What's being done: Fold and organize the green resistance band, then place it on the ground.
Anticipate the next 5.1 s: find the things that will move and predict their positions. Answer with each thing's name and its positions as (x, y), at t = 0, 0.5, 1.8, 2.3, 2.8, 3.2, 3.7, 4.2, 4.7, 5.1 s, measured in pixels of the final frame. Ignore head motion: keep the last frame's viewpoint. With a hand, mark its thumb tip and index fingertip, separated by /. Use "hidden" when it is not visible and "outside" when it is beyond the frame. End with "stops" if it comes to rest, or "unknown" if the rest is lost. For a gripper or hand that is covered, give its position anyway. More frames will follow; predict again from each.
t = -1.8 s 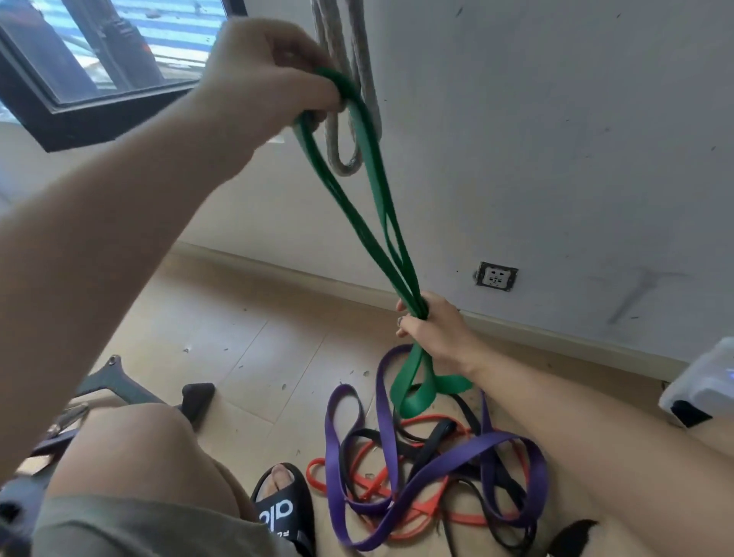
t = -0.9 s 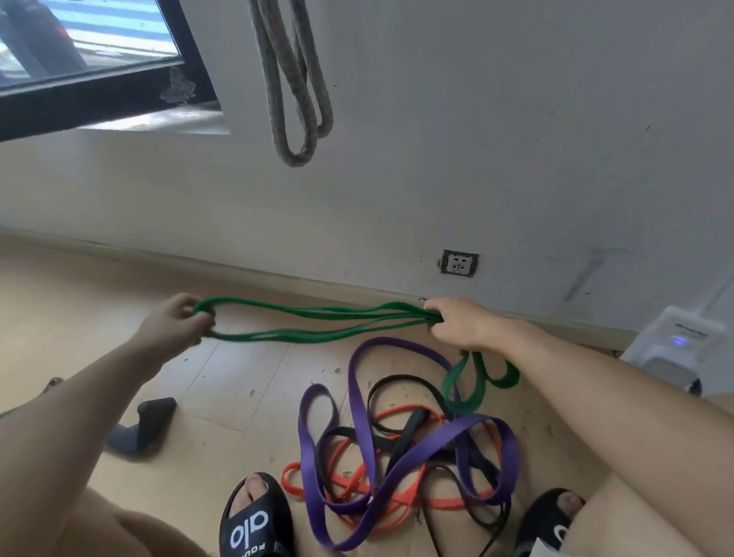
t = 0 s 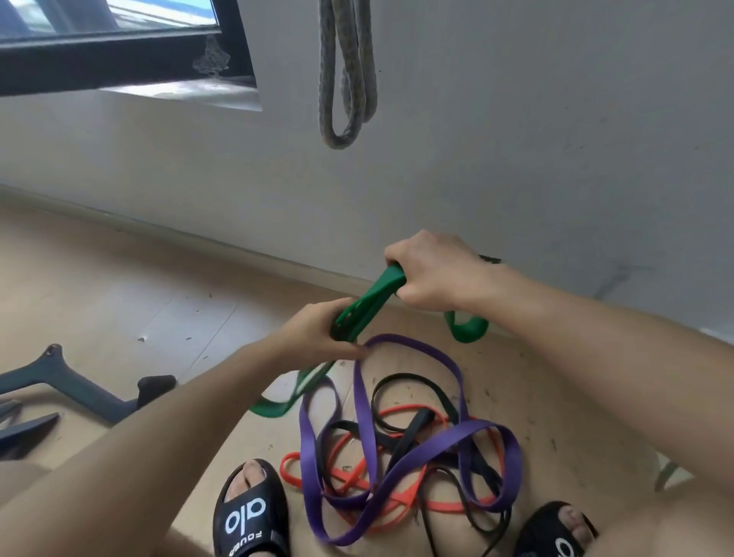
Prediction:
green resistance band: (367, 306) (335, 296) (264, 303) (267, 303) (262, 302) (258, 302) (255, 301) (251, 298) (256, 304) (262, 303)
left hand: (370, 352)/(366, 328) (312, 329)/(295, 323) (244, 341)/(238, 333) (236, 347)/(231, 344) (232, 354)/(219, 349) (219, 347)/(215, 343) (224, 370)/(206, 340) (199, 359)/(202, 350) (200, 360)/(202, 353) (242, 356)/(229, 317)
right hand: (402, 280)/(401, 279) (389, 297)/(386, 301) (307, 312)/(309, 305) (319, 314)/(319, 306) (318, 304)/(320, 295) (316, 301)/(318, 298) (319, 298)/(313, 287) (328, 294)/(319, 291) (327, 301)/(316, 305) (333, 311)/(326, 305)

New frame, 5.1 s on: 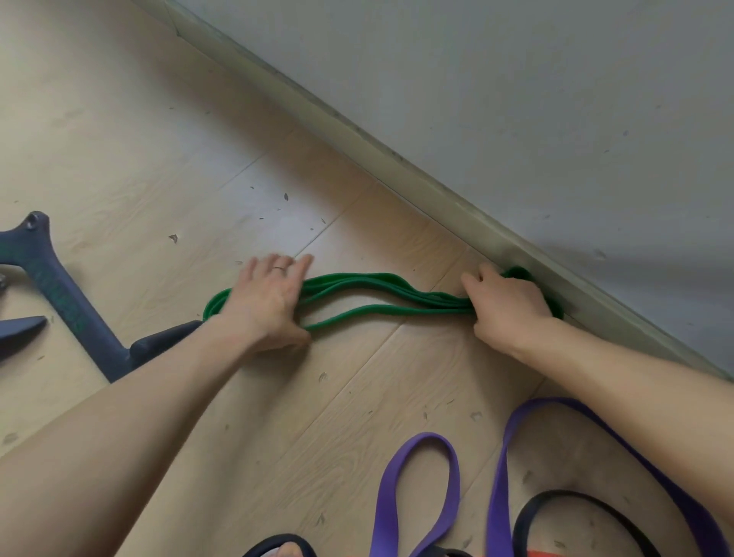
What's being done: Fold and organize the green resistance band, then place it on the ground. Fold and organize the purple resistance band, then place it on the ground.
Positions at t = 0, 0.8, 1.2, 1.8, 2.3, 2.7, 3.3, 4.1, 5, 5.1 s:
green resistance band: (378, 287) (396, 295) (400, 296) (404, 322) stops
purple resistance band: (498, 494) (498, 494) (498, 494) outside outside hidden hidden hidden hidden hidden
left hand: (309, 333)/(305, 255) (352, 301)/(362, 284) (378, 318)/(381, 271) (478, 502)/(487, 439) outside unknown
right hand: (486, 311)/(478, 298) (440, 305)/(433, 278) (439, 315)/(424, 262) (545, 465)/(523, 437) outside unknown

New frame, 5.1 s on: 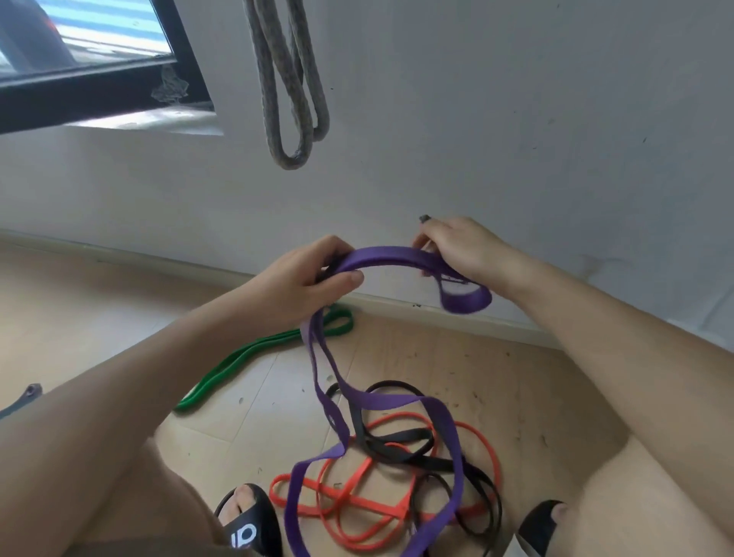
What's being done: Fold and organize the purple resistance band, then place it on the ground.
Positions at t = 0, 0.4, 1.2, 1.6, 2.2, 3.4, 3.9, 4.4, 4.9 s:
purple resistance band: (314, 327) (326, 339) (318, 332) (344, 318) (358, 342) (384, 266) (357, 239) (405, 272) (400, 260)
left hand: (361, 275)/(360, 269) (381, 295)/(368, 279) (383, 294)/(362, 287) (374, 326)/(353, 319) (395, 303)/(375, 309) (378, 310)/(346, 298) (358, 300)/(329, 294) (399, 311)/(394, 292) (408, 315)/(402, 276)
right hand: (421, 221)/(414, 260) (358, 234)/(368, 269) (359, 245)/(384, 284) (439, 183)/(458, 212) (350, 245)/(364, 291) (386, 205)/(436, 235) (359, 223)/(379, 219) (352, 224)/(376, 212) (347, 223)/(375, 209)

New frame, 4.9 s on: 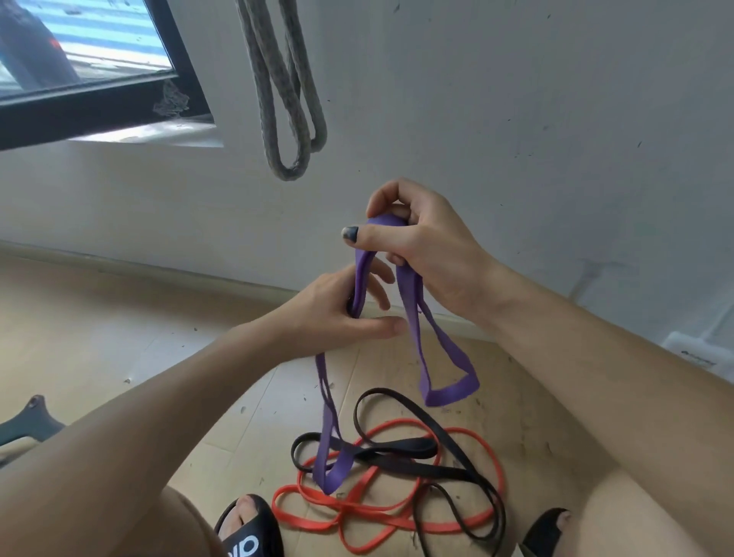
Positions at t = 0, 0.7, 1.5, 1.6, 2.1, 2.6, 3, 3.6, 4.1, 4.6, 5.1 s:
purple resistance band: (396, 270) (398, 284) (400, 286) (402, 287) (374, 269) (413, 300) (412, 304) (390, 312) (396, 304) (398, 294) (397, 315)
left hand: (407, 323)/(400, 284) (409, 313)/(402, 287) (419, 304)/(409, 275) (419, 305)/(407, 272) (407, 291)/(405, 266) (420, 315)/(406, 272) (422, 328)/(413, 282) (424, 332)/(416, 300) (415, 333)/(412, 321) (404, 326)/(402, 314) (397, 344)/(388, 338)
right hand: (344, 233)/(372, 219) (350, 224)/(371, 204) (352, 221)/(373, 210) (356, 223)/(374, 217) (365, 236)/(378, 239) (352, 218)/(375, 217) (356, 232)/(376, 224) (349, 232)/(371, 231) (414, 178)/(424, 178) (482, 160)/(491, 161) (487, 228)/(487, 239)

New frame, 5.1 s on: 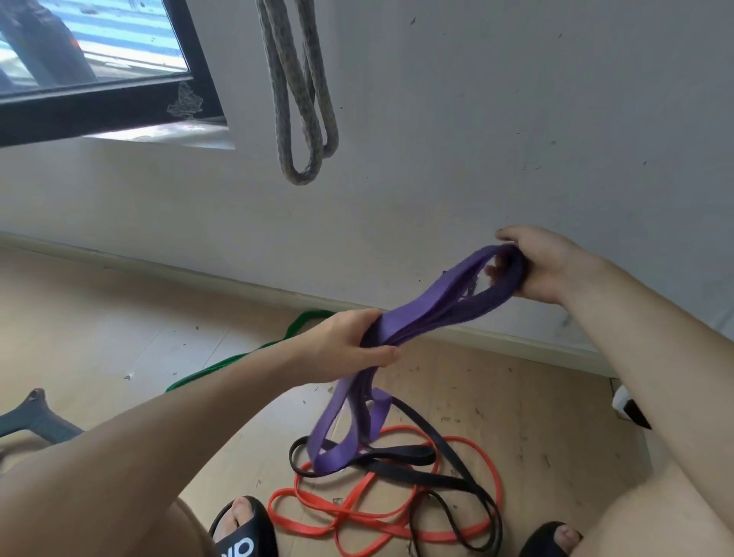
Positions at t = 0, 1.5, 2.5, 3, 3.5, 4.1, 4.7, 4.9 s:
purple resistance band: (401, 322) (341, 341) (260, 369) (266, 377) (267, 374) (263, 367) stops
left hand: (401, 350)/(393, 344) (302, 353)/(289, 360) (217, 406)/(210, 401) (230, 422)/(220, 410) (219, 425)/(212, 419) (214, 415)/(202, 409) (199, 417)/(194, 410) (193, 419)/(191, 411)
right hand: (493, 239)/(493, 249) (404, 375)/(394, 348) (318, 362)/(317, 362) (319, 359)/(322, 354) (327, 377)/(329, 355) (328, 352)/(325, 344) (331, 352)/(333, 345) (327, 348)/(328, 340)

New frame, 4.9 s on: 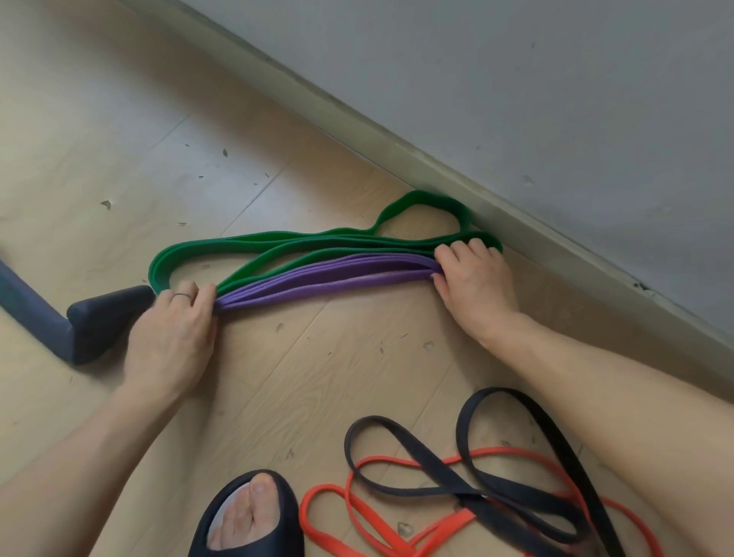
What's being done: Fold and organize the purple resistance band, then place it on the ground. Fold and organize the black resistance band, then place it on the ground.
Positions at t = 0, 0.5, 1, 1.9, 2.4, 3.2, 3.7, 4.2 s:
black resistance band: (482, 488) (482, 488) (520, 508) hidden hidden outside outside hidden
left hand: (200, 321)/(197, 310) (294, 347)/(284, 312) (443, 494)/(446, 369) unknown
right hand: (441, 275)/(446, 262) (413, 377)/(419, 366) (520, 442)/(528, 434) unknown

